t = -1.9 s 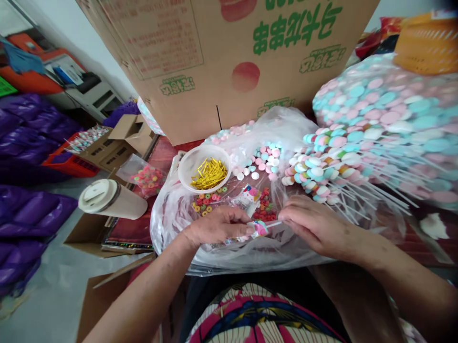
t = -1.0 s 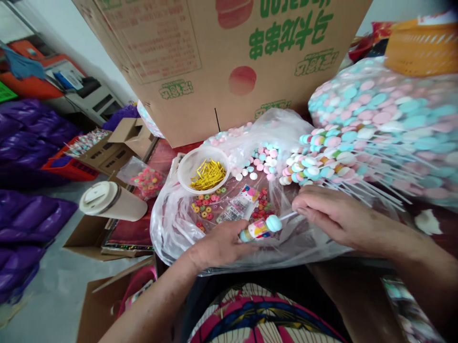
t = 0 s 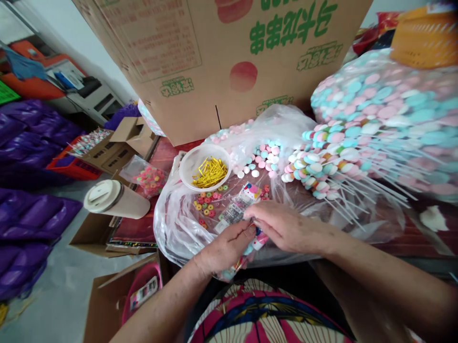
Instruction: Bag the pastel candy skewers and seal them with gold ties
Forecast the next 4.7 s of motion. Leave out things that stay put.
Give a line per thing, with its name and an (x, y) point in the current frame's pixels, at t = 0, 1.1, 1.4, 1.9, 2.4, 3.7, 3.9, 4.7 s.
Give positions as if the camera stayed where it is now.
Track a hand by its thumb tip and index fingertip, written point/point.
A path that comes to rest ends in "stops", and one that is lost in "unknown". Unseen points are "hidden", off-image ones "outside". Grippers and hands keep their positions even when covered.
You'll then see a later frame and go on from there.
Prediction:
pastel candy skewer: (250, 248) (226, 241) (218, 239) (183, 227) (227, 229) (241, 237) (241, 247) (250, 223)
clear printed candy bag: (248, 251) (226, 241) (216, 240) (182, 231) (227, 233) (240, 241) (241, 251) (249, 226)
gold twist tie: hidden hidden hidden hidden (241, 211) (239, 216) (244, 230) (257, 202)
left hand: (258, 228)/(258, 241) (229, 249)/(228, 256) (211, 236)/(218, 234) (186, 216)/(194, 221) (231, 205)/(237, 207) (246, 220)/(247, 228) (246, 230)/(248, 211) (181, 189)/(230, 198)
right hand: (260, 218)/(249, 216) (236, 239)/(231, 240) (216, 221)/(221, 233) (211, 167)/(215, 174) (242, 214)/(254, 226) (244, 224)/(238, 223) (245, 233)/(235, 231) (256, 218)/(258, 228)

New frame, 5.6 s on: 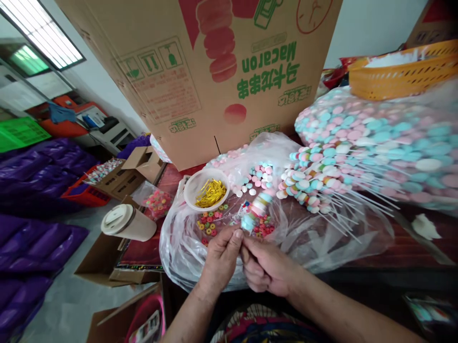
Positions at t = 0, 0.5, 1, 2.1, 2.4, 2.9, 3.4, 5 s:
pastel candy skewer: hidden hidden hidden hidden (294, 177) (276, 211) (284, 217) (264, 251)
clear printed candy bag: hidden (249, 212) (242, 225) (245, 221) (238, 222) (239, 228) (240, 233) hidden
left hand: (241, 234)/(247, 235) (265, 233)/(265, 238) (235, 218)/(238, 220) (242, 228)/(245, 235) (232, 231)/(239, 224) (229, 229)/(238, 229) (233, 235)/(242, 235) unknown

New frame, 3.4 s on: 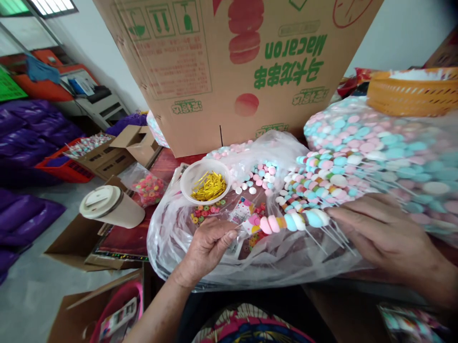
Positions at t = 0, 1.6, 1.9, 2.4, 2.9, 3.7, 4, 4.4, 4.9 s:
pastel candy skewer: (292, 222) (265, 255) (258, 248) (263, 245) (267, 240) (243, 246) (237, 240) (219, 268) (219, 249)
clear printed candy bag: (243, 234) hidden (243, 255) (256, 248) (266, 242) (244, 246) (236, 243) (217, 273) (216, 249)
right hand: (344, 220)/(324, 218) (286, 247)/(278, 251) (295, 236)/(283, 240) (299, 241)/(287, 244) (278, 243)/(274, 249) (259, 227)/(258, 234) (235, 238)/(239, 240) (232, 233)/(235, 242) (228, 247)/(229, 252)

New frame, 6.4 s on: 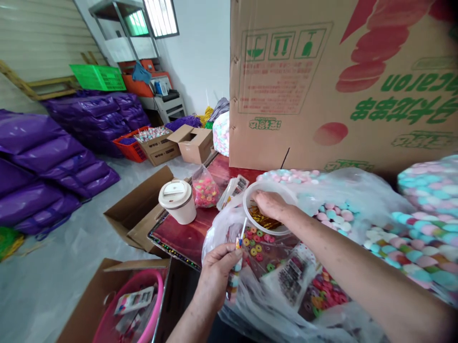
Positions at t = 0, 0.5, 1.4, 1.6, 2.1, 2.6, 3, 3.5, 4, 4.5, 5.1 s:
pastel candy skewer: (235, 270) (236, 268) (238, 268) (244, 261) (282, 248) (322, 296) (327, 292) (324, 323) (331, 302) (379, 273) (351, 273)
clear printed candy bag: (234, 273) (236, 272) (237, 272) (244, 265) (282, 253) (322, 301) (326, 298) (323, 330) (331, 306) (339, 294) (350, 278)
gold twist tie: hidden hidden hidden (277, 200) (285, 219) (320, 257) (312, 263) (328, 289) (323, 279) hidden hidden
left hand: (242, 248)/(241, 254) (243, 246)/(242, 251) (245, 245)/(242, 250) (250, 237)/(249, 239) (291, 223)/(282, 221) (332, 264)/(332, 272) (336, 273)/(329, 278) (346, 296)/(310, 252) (337, 265)/(332, 266) (320, 276)/(317, 275) (368, 268)/(354, 252)
right hand: (253, 206)/(253, 201) (252, 208)/(253, 202) (258, 205)/(261, 205) (273, 192)/(272, 197) (283, 226)/(275, 213) (346, 271)/(317, 236) (342, 276)/(340, 238) (355, 294)/(353, 314) (340, 293)/(327, 292) (374, 284)/(367, 289) (379, 264)/(364, 268)

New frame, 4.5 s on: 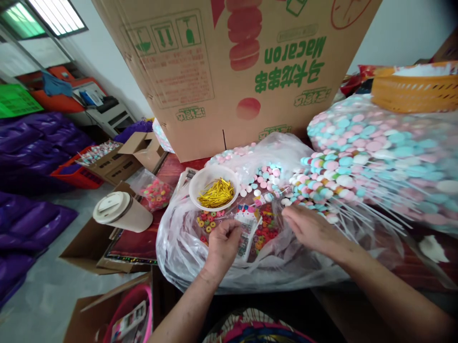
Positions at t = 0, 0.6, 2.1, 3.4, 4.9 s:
pastel candy skewer: (288, 210) (257, 218) (263, 265) (234, 271) (246, 247)
clear printed candy bag: (254, 236) (256, 222) (261, 264) (233, 274) (246, 250)
gold twist tie: hidden hidden (261, 200) (231, 239) hidden
left hand: (248, 229)/(248, 229) (261, 210)/(260, 202) (256, 269)/(260, 271) (237, 249)/(241, 258) (204, 225)/(237, 252)
right hand: (286, 218)/(283, 224) (270, 204)/(267, 211) (265, 266)/(271, 282) (241, 244)/(229, 215) (248, 247)/(257, 264)

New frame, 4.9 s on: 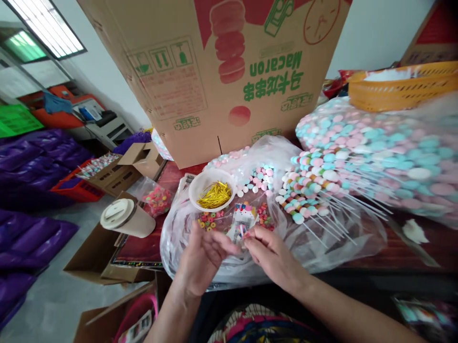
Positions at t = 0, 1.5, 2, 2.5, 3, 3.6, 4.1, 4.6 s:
clear printed candy bag: (243, 217) (244, 221) (243, 213) (250, 216) (259, 224) (256, 222) (250, 222) (248, 220)
pastel candy skewer: hidden hidden hidden hidden hidden (297, 202) (304, 201) (309, 197)
left hand: (204, 223)/(235, 245) (245, 223)/(232, 215) (241, 222)/(247, 218) unknown

